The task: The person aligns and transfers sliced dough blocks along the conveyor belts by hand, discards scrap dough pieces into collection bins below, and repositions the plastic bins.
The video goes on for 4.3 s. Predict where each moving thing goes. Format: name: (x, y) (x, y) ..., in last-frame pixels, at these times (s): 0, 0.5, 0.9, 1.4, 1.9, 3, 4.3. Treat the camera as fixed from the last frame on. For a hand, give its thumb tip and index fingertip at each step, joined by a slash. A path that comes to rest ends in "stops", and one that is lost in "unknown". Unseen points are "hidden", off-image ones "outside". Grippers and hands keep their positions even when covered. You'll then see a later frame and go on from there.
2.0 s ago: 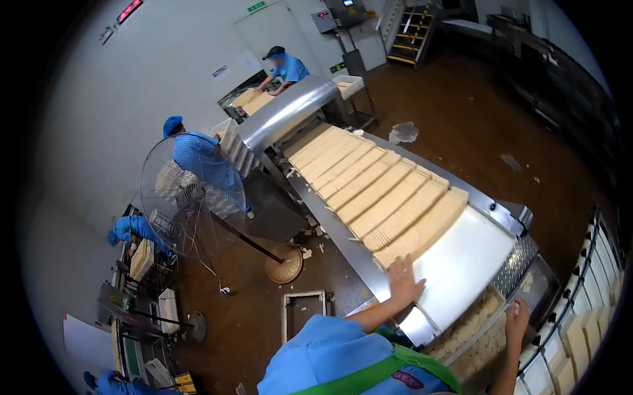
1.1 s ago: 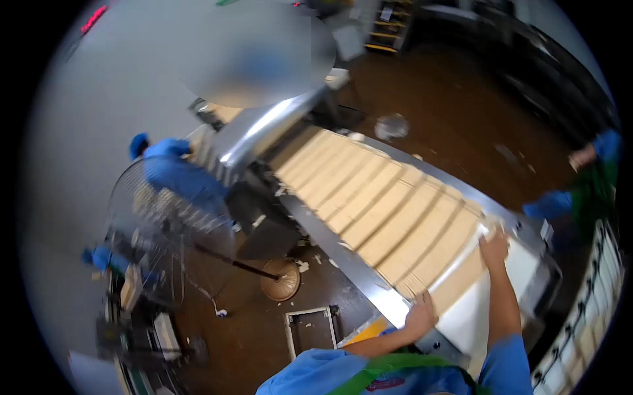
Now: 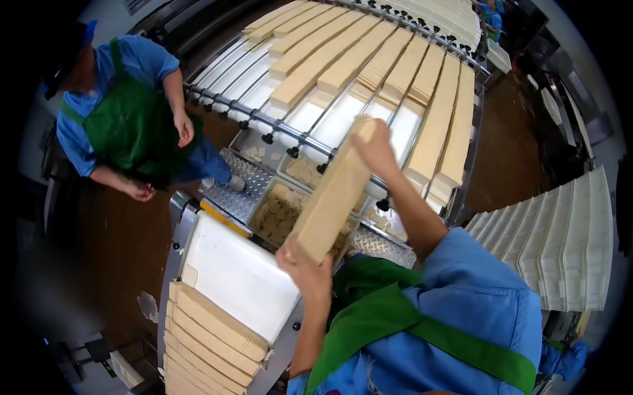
long sliced dough block: (334, 190) (387, 159) (395, 147) (396, 140) (413, 111) stops
long sliced dough block: hidden hidden hidden hidden (213, 353) (204, 348) (333, 172)
left hand: (322, 257)/(292, 235) (388, 204)/(377, 175) (394, 182)/(390, 156) (352, 205)/(324, 187) (304, 277)/(288, 272) (251, 354)/(237, 366) (319, 225)/(293, 201)
right hand: (354, 134)/(375, 121) (405, 104)/(412, 108) (412, 99)/(420, 92) (391, 171)/(388, 159) (344, 228)/(338, 232) (204, 332)/(188, 318) (357, 120)/(376, 117)

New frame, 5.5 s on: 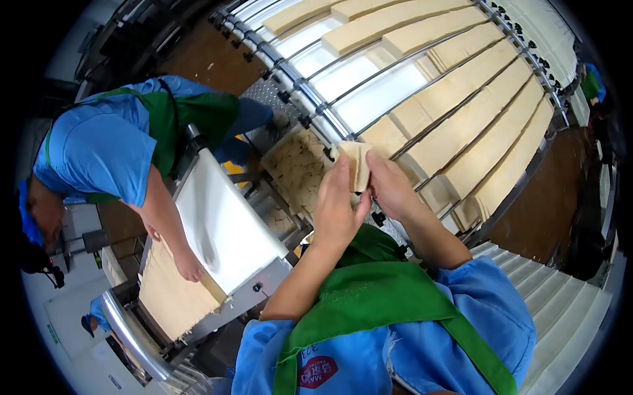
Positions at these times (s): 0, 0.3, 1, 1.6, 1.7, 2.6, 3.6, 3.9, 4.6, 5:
long sliced dough block: hidden hidden (187, 271) (187, 271) (187, 271) (190, 266) (348, 112) (369, 101) (393, 92) (399, 86)
small dough scrap piece: (354, 165) (330, 185) (290, 215) hidden hidden hidden hidden hidden hidden hidden
left hand: (360, 190)/(348, 156) (290, 205)/(262, 188) (272, 229)/(264, 206) (223, 278)/(208, 287) (221, 292)/(206, 306) (220, 289)/(201, 294) (301, 158)/(279, 125) (327, 134)/(320, 108) (355, 119)/(362, 93) (343, 129)/(340, 101)
right hand: (369, 151)/(345, 160) (342, 168)/(321, 170) (297, 227)/(289, 202) (298, 196)/(299, 184) (280, 211)/(280, 202) (164, 244)/(162, 225) (397, 69)/(412, 76) (419, 55)/(427, 63) (429, 53)/(450, 51) (419, 48)/(443, 44)

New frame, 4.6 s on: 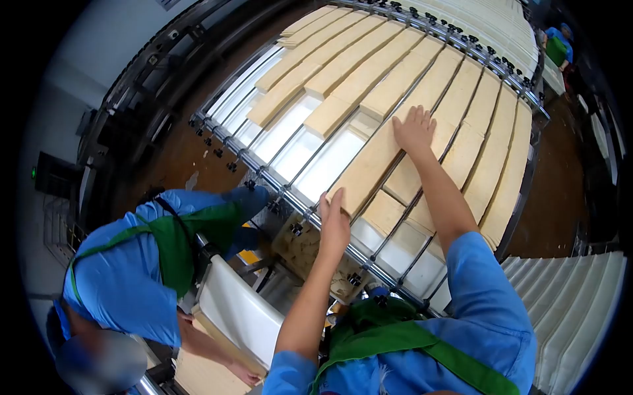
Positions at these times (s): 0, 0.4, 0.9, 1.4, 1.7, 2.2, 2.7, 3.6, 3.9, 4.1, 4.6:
long sliced dough block: (374, 166) (377, 157) (410, 123) stops
long sliced dough block: hidden (217, 360) (217, 360) (217, 354) (221, 352) (242, 323) (281, 228) (328, 160) (340, 146) (332, 154) (332, 154)
small dough scrap piece: hidden (350, 184) (329, 307) (329, 307) hidden hidden hidden hidden hidden hidden hidden
small dough scrap piece: hidden hidden hidden hidden hidden hidden hidden hidden (276, 210) (288, 253) hidden
left hand: (340, 216)/(341, 190) (329, 238)/(319, 215) (260, 343)/(242, 344) (255, 372)/(239, 380) (252, 371)/(238, 377) (266, 361)/(244, 355) (259, 283)/(229, 270) (306, 209)/(289, 181) (276, 219)/(264, 198) (289, 261)/(272, 247) (294, 370)/(266, 355)
right hand: (396, 118)/(415, 106) (385, 117)/(406, 102) (279, 299)/(263, 286) (215, 338)/(204, 324) (193, 341)/(187, 324) (221, 300)/(226, 272) (306, 170)/(337, 156) (353, 122)/(364, 109) (294, 199)/(281, 191) (295, 198)/(289, 196) (323, 255)/(322, 253)

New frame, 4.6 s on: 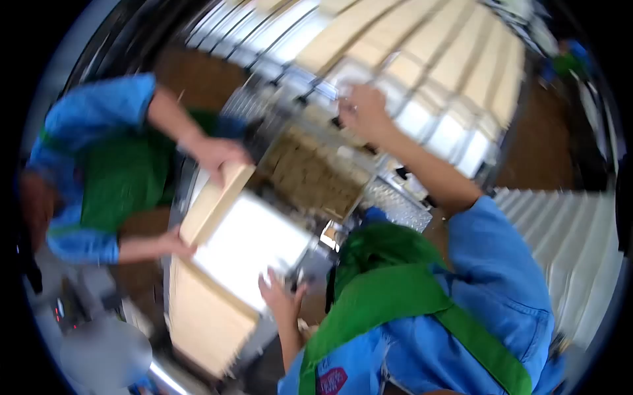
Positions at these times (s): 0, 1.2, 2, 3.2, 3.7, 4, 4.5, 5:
white plastic bin: hidden hidden (568, 281) (320, 176) (332, 179) (327, 176) (312, 168) (312, 168)
left hand: (304, 286)/(270, 269) (452, 216)/(452, 202) (507, 267)/(513, 247) (321, 212)/(312, 209) (316, 213)/(311, 212) (316, 216)/(314, 216) (357, 256)/(348, 251) (330, 283)/(326, 280)

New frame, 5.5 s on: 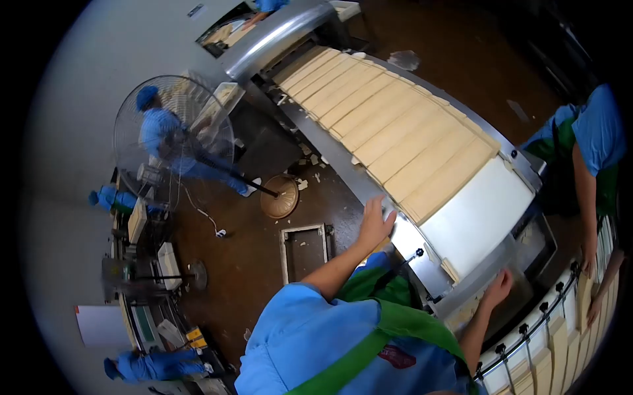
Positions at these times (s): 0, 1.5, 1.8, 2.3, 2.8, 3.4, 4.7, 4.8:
long sliced dough block: (455, 183) (480, 219) (516, 303) outside outside outside hidden hidden
left hand: (391, 214)/(381, 199) (450, 240)/(448, 208) (477, 290)/(503, 269) outside outside outside (460, 265)/(465, 243) (440, 243)/(434, 221)
right hand: (503, 272)/(504, 269) (511, 195)/(531, 198) (543, 324)/(544, 343) outside outside outside (505, 319)/(525, 313) (496, 293)/(514, 282)

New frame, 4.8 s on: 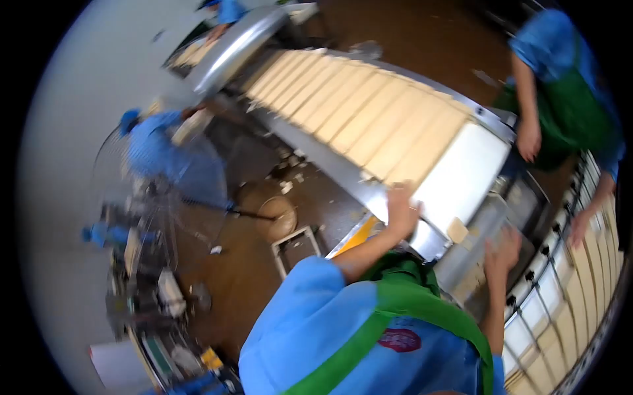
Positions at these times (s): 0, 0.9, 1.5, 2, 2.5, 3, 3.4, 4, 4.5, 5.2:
long sliced dough block: (433, 148) (441, 159) (529, 282) (503, 365) (514, 376) (524, 370) (524, 370) hidden hidden hidden
long sliced dough block: hidden hidden hidden (432, 151) (432, 151) (432, 151) (437, 149) (435, 161) (494, 211) (516, 330)
small dough scrap piece: hidden hidden hidden (480, 346) (500, 314) (516, 282) hidden hidden hidden hidden
left hand: (419, 204)/(408, 184) (417, 200)/(410, 169) (476, 262)/(503, 243) (472, 351)/(496, 346) (488, 354)/(503, 362) (504, 287)/(519, 263) (412, 196)/(393, 171) (423, 201)/(406, 171) (452, 214)/(459, 186) (491, 333)/(517, 316)
right hand: (488, 243)/(504, 228) (464, 127)/(476, 124) (545, 297)/(546, 317) (518, 368)/(511, 374) (518, 373)/(518, 381) (534, 328)/(541, 337) (496, 210)/(513, 200) (454, 119)/(466, 113) (534, 220)/(544, 230) (538, 343)/(529, 344)

